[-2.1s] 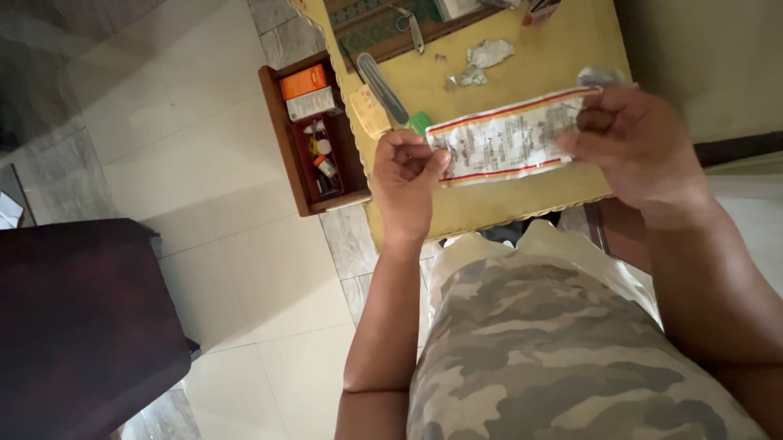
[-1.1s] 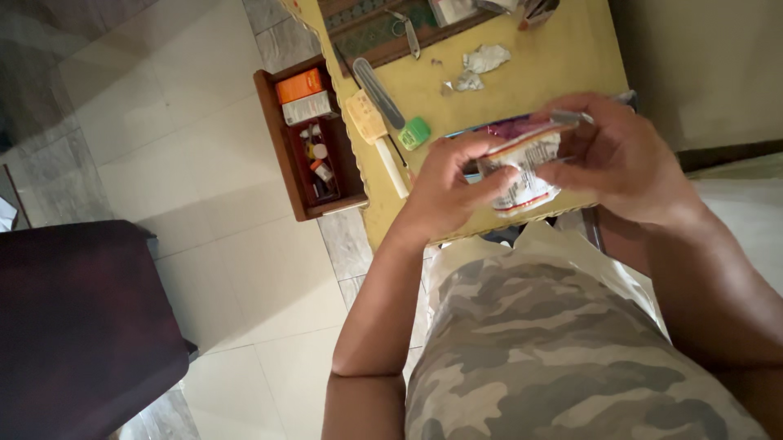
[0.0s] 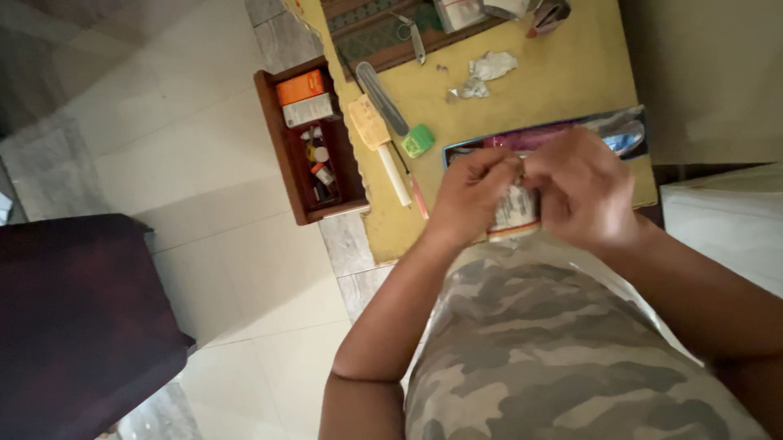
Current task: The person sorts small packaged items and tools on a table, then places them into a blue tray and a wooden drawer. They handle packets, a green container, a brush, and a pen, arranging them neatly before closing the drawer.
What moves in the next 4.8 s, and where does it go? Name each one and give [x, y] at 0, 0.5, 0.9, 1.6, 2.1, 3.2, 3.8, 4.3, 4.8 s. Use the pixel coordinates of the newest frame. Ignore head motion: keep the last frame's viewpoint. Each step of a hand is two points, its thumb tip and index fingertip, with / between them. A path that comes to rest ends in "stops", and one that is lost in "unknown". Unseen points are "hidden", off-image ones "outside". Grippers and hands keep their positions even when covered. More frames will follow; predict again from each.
foil medicine strip with red and yellow stripes: [514, 205] [503, 182] [488, 157] [471, 138] [416, 124] [498, 141] [507, 139] [519, 149] [503, 166]
small silver foil scrap: hidden [556, 141] [547, 127] [531, 116] [499, 58] [490, 50] stops
left hand: [517, 162]/[526, 175] [505, 156]/[505, 155] [493, 160]/[488, 151] [478, 131]/[481, 120] [405, 123]/[407, 108] [490, 152]/[481, 122] [498, 168]/[500, 147] [466, 136]/[468, 128] [474, 156]/[502, 144]
right hand: [553, 167]/[531, 163] [521, 169]/[528, 149] [513, 133]/[510, 129] [511, 107]/[519, 110] [487, 74]/[491, 50] [514, 138]/[512, 111] [524, 157]/[519, 112] [527, 155]/[528, 136] [521, 175]/[508, 167]

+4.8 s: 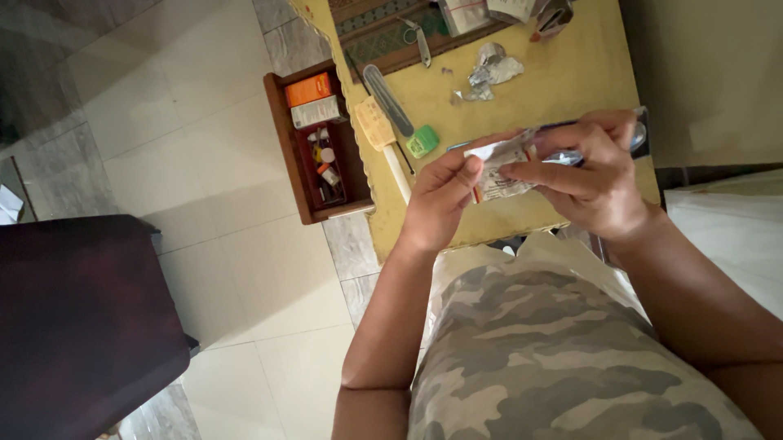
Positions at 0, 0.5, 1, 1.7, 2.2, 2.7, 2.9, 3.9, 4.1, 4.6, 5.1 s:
foil medicine strip with red and yellow stripes: [504, 167] [507, 157] [500, 152] [509, 164] [510, 164] [508, 160] [520, 163] [540, 192] [542, 198] [540, 201] [537, 188]
left hand: [476, 158]/[504, 146] [466, 154]/[488, 125] [445, 162]/[459, 121] [447, 172]/[457, 134] [447, 173]/[455, 137] [458, 179]/[474, 139] [473, 181]/[493, 138] [515, 195]/[530, 200] [513, 201]/[534, 195] [511, 193]/[529, 193] [515, 196]/[503, 198]
right hand: [522, 177]/[510, 168] [544, 163]/[521, 161] [550, 161]/[562, 144] [575, 147]/[578, 160] [574, 147]/[577, 157] [558, 168]/[559, 146] [547, 156]/[565, 124] [581, 181]/[576, 171] [586, 189]/[581, 179] [579, 195]/[577, 186] [538, 196]/[544, 183]

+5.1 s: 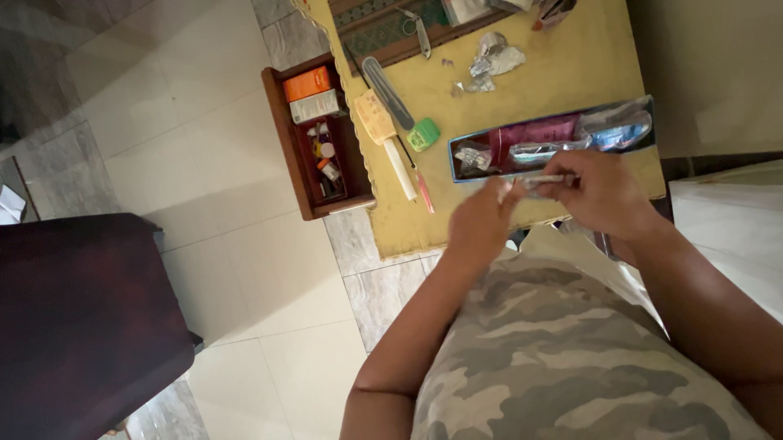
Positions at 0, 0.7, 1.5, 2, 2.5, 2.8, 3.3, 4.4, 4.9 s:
foil medicine strip with red and yellow stripes: [538, 182] [556, 132] [471, 149] [465, 152] [473, 149] [468, 151] [468, 152] [476, 150] [476, 159]
left hand: [517, 190]/[505, 192] [469, 168]/[467, 145] [498, 188]/[479, 167] [496, 185]/[469, 156] [497, 185]/[476, 176] [499, 186]/[474, 177] [503, 185]/[455, 162] [463, 165]/[454, 158] [459, 166]/[460, 168]
right hand: [540, 189]/[546, 177] [563, 134]/[570, 128] [488, 153]/[486, 145] [478, 156]/[483, 154] [488, 152]/[491, 147] [485, 155]/[489, 151] [486, 154]/[486, 151] [492, 153]/[490, 148] [491, 161]/[487, 157]

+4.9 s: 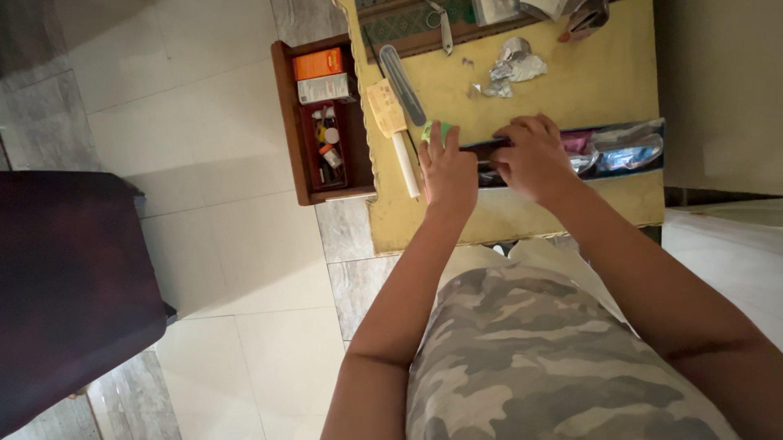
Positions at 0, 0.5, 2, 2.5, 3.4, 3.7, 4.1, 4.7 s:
clear plastic packet with silver pill strips: [544, 6] [544, 6] outside [557, 82] [552, 140] [560, 156] [566, 155] [551, 161]
left hand: [467, 167]/[467, 169] [485, 195]/[475, 171] [489, 194]/[481, 172] [478, 197]/[485, 158] [526, 161]/[524, 144] [514, 146]/[511, 108] [536, 171]/[532, 128] [523, 167]/[517, 134]
right hand: [499, 165]/[495, 162] [492, 177]/[489, 176] outside [551, 107]/[559, 42] [556, 161]/[575, 110] [567, 170]/[579, 147] [570, 178]/[577, 163] [575, 175]/[574, 161]

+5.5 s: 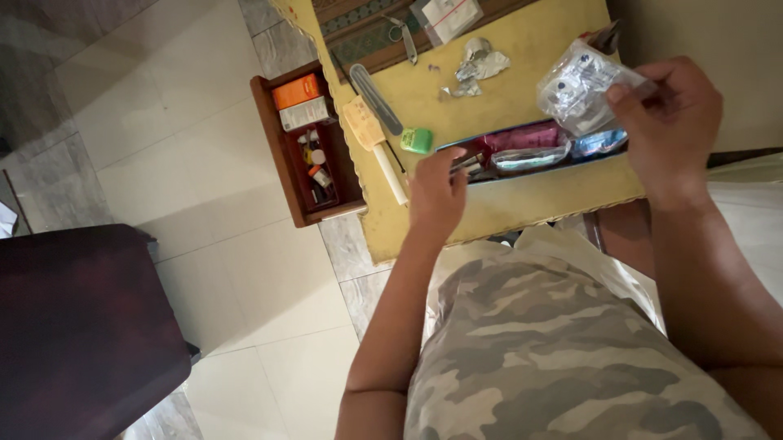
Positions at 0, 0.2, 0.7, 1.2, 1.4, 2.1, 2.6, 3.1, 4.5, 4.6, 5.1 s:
clear plastic packet with silver pill strips: [586, 89] [573, 92] [532, 144] [519, 155] [515, 157] [501, 158] [519, 158] [536, 162] [512, 160] stops
red and clear plastic packet: [602, 39] [602, 39] [602, 39] [602, 39] [602, 39] [602, 39] [602, 39] [602, 39] [558, 128] [563, 127] [511, 146]
left hand: [462, 168]/[461, 150] [481, 178]/[486, 145] [497, 168]/[498, 145] [490, 169]/[494, 149] [484, 172]/[486, 145] [488, 186]/[488, 152] [504, 169]/[503, 168] [537, 189]/[528, 144] [487, 184]/[460, 162] [486, 185]/[462, 170] [488, 185]/[465, 168]
right hand: [611, 95]/[631, 88] [601, 102]/[618, 93] [559, 140]/[566, 126] [533, 158]/[534, 147] [538, 154]/[535, 145] [524, 172]/[518, 170] [539, 163]/[541, 157] [544, 160]/[544, 154] [565, 119]/[565, 83] [565, 122]/[569, 78] [523, 133]/[530, 121]

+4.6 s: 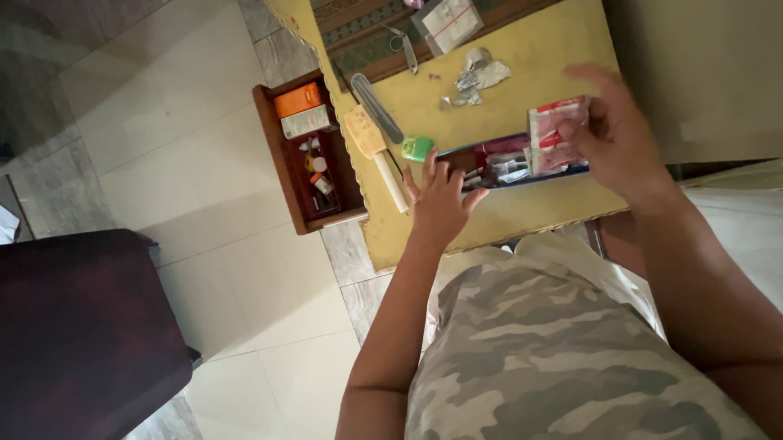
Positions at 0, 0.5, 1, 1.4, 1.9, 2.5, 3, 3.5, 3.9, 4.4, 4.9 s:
red and clear plastic packet: [559, 136] [508, 153] [482, 170] [513, 198] [501, 177] [489, 176] [491, 156] [493, 155] [509, 131] [461, 159] [447, 160]
left hand: [484, 192]/[460, 176] [486, 191]/[463, 175] [478, 184]/[455, 166] [494, 200]/[484, 190] [508, 188]/[493, 173] [498, 186]/[468, 171] [493, 170]/[494, 158] [494, 165]/[484, 150] [485, 201]/[454, 158] [467, 192]/[464, 175] [468, 190]/[464, 168]
right hand: [561, 131]/[565, 88] [520, 141]/[527, 129] [508, 169]/[522, 154] [532, 197]/[527, 181] [521, 179]/[519, 139] [516, 192]/[514, 162] [506, 177]/[507, 151] [505, 161]/[498, 128] [515, 140]/[513, 117] [469, 165]/[469, 144] [468, 168]/[465, 157]

